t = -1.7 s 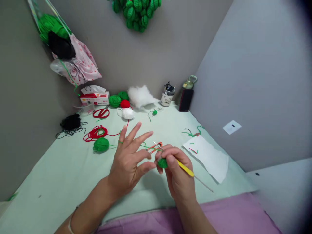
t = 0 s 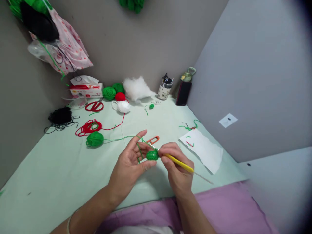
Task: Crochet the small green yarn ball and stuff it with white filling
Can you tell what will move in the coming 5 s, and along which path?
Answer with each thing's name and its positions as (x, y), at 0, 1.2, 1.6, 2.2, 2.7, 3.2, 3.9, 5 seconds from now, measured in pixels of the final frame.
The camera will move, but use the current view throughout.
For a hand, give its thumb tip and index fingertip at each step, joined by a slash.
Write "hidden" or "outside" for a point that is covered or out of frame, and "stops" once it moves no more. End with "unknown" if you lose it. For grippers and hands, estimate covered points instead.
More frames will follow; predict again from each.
yellow-handled crochet hook: (180, 164) (192, 152) (196, 163) (172, 200) (195, 163) (185, 177) (186, 155) (185, 172)
small green crocheted piece: (152, 155) (155, 161) (153, 161) (157, 163) (153, 162) (157, 163) (153, 162) (150, 162)
left hand: (157, 159)/(146, 131) (158, 165)/(153, 136) (153, 163)/(158, 142) (160, 165)/(156, 141) (156, 165)/(153, 136) (160, 163)/(158, 141) (156, 165)/(157, 143) (152, 165)/(155, 149)
right hand: (161, 156)/(158, 152) (179, 153)/(171, 156) (172, 162)/(163, 163) (157, 169)/(156, 167) (177, 160)/(171, 159) (166, 163)/(161, 157) (169, 155)/(163, 154) (163, 167)/(155, 169)

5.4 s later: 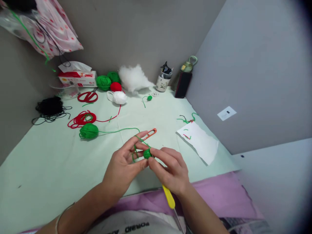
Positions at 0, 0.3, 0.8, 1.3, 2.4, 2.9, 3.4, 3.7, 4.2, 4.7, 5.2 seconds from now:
yellow-handled crochet hook: (169, 196) (180, 186) (171, 193) (192, 153) (186, 145) (181, 142) (156, 124) (151, 118) (148, 120) (150, 130) (143, 117)
small green crocheted piece: (147, 154) (147, 154) (151, 157) (145, 158) (147, 154) (144, 156) (136, 136) (134, 132) (133, 132) (130, 137) (132, 136)
left hand: (156, 156)/(149, 133) (153, 160)/(150, 131) (156, 161)/(150, 130) (148, 164)/(151, 134) (149, 156)/(152, 139) (146, 156)/(152, 138) (138, 139)/(140, 115) (135, 132)/(142, 118) (132, 134)/(139, 121) (134, 129)/(138, 123) (136, 136)/(137, 122)
right hand: (151, 161)/(143, 167) (156, 161)/(148, 161) (155, 161)/(146, 161) (172, 151)/(166, 151) (173, 143)/(168, 146) (171, 140)/(167, 145) (143, 127)/(140, 126) (137, 125)/(135, 122) (132, 134)/(139, 132) (129, 138)/(134, 138) (133, 126)/(137, 135)

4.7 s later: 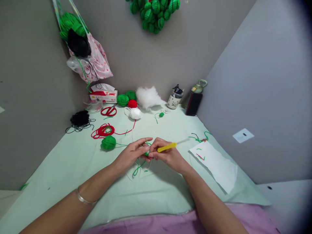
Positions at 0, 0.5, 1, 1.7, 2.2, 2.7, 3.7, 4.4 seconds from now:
yellow-handled crochet hook: (167, 148) (160, 135) (157, 137) (161, 145) (164, 143) (166, 143) (165, 159) (159, 156)
small green crocheted piece: (147, 153) (149, 151) (145, 148) (145, 149) (146, 156) (150, 155) (151, 154) (146, 159)
left hand: (152, 145)/(153, 139) (153, 152)/(152, 138) (152, 150)/(151, 140) (153, 153)/(154, 144) (151, 155)/(154, 152) (152, 153)/(157, 144) (152, 154)/(155, 139) (152, 156)/(154, 144)
right hand: (148, 154)/(152, 154) (151, 142)/(153, 151) (148, 143)/(154, 153) (146, 148)/(153, 157) (149, 145)/(152, 158) (153, 145)/(148, 147) (150, 159)/(145, 151) (143, 152)/(138, 152)

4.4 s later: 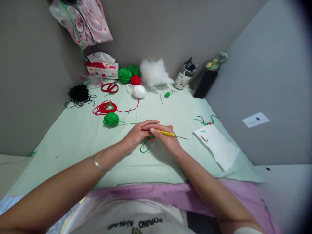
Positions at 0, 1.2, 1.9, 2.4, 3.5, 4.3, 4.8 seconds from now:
yellow-handled crochet hook: (165, 133) (163, 134) (169, 129) (169, 131) (222, 142) (223, 143) (209, 146)
small green crocheted piece: (151, 136) hidden (155, 130) (154, 134) (193, 148) (198, 152) (182, 140)
left hand: (157, 134)/(160, 123) (155, 133)/(159, 124) (157, 129)/(158, 124) (160, 131)/(162, 128) (144, 91)/(156, 122) (138, 89)/(152, 117) (176, 142)/(168, 120)
right hand: (149, 129)/(142, 129) (150, 135)/(142, 125) (156, 129)/(148, 121) (154, 130)/(149, 124) (191, 131)/(183, 139) (195, 134)/(188, 144) (187, 129)/(177, 132)

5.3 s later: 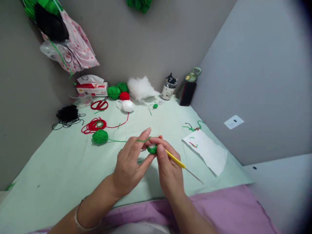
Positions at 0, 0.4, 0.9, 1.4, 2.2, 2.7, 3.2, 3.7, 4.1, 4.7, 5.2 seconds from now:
yellow-handled crochet hook: (175, 159) (183, 158) (184, 153) (185, 154) (188, 155) (189, 152) (190, 148) (190, 148) (186, 148) (191, 149) (189, 145)
small green crocheted piece: (153, 150) (154, 151) (154, 154) (157, 159) (157, 157) (154, 157) (154, 159) stops
left hand: (153, 151)/(154, 128) (154, 155)/(148, 128) (157, 158)/(147, 128) (158, 164)/(148, 124) (156, 163)/(148, 127) (153, 162)/(154, 136) (152, 163)/(157, 140) (150, 163)/(159, 142) (149, 163)/(160, 142) (155, 164)/(160, 141) (159, 164)/(159, 143)
right hand: (159, 143)/(148, 138) (167, 148)/(159, 143) (170, 148)/(165, 147) (174, 150)/(169, 153) (172, 153)/(166, 151) (177, 151)/(170, 151) (180, 151)/(170, 153) (177, 152)/(167, 155) (171, 152)/(162, 157) (177, 151)/(168, 154) (179, 147)/(171, 152)

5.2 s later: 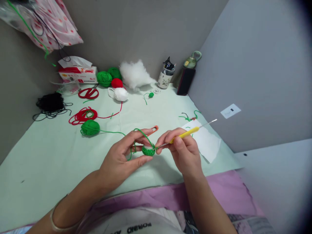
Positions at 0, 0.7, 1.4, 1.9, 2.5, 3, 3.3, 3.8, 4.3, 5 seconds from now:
yellow-handled crochet hook: (186, 134) (188, 146) (189, 142) (169, 146) (171, 191) (164, 188) (171, 187) (184, 183) (190, 163) (180, 152)
small green crocheted piece: (149, 151) (149, 156) (149, 156) (143, 154) (144, 151) (148, 151) (148, 155) (148, 158) (146, 160) (142, 163)
left hand: (153, 155)/(154, 133) (153, 160)/(151, 125) (152, 160)/(151, 126) (147, 158)/(145, 128) (149, 150)/(141, 130) (150, 151)/(144, 131) (150, 150)/(151, 134) (150, 152)/(153, 134) (150, 161)/(150, 131) (143, 169)/(159, 149)
right hand: (175, 137)/(166, 142) (168, 152)/(158, 157) (172, 149)/(162, 153) (154, 152)/(149, 156) (153, 161)/(145, 159) (151, 161)/(142, 162) unknown

